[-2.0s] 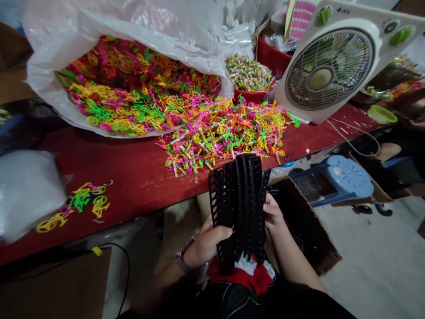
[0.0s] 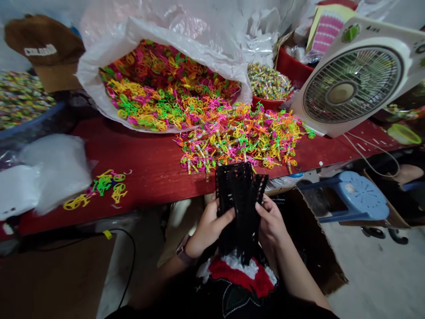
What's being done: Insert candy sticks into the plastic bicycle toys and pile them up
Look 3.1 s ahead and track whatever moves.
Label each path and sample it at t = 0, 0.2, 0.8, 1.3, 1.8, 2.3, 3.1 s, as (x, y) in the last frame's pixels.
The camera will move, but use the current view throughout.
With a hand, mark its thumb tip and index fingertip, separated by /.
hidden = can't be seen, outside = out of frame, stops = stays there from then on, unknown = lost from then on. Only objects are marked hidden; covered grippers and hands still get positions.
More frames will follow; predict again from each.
stack of black plastic grid racks: (239, 208) (236, 205) (222, 197) (234, 190) (272, 203) (246, 205) (248, 210)
left hand: (237, 208)/(237, 197) (228, 200)/(230, 194) (220, 200)/(221, 193) (236, 220)/(232, 191) (216, 204)/(218, 186) unknown
right hand: (255, 203)/(253, 195) (256, 200)/(256, 192) (275, 184)/(283, 169) (225, 213)/(244, 179) (288, 190)/(278, 185) (255, 221)/(265, 188) (290, 220)/(291, 224)

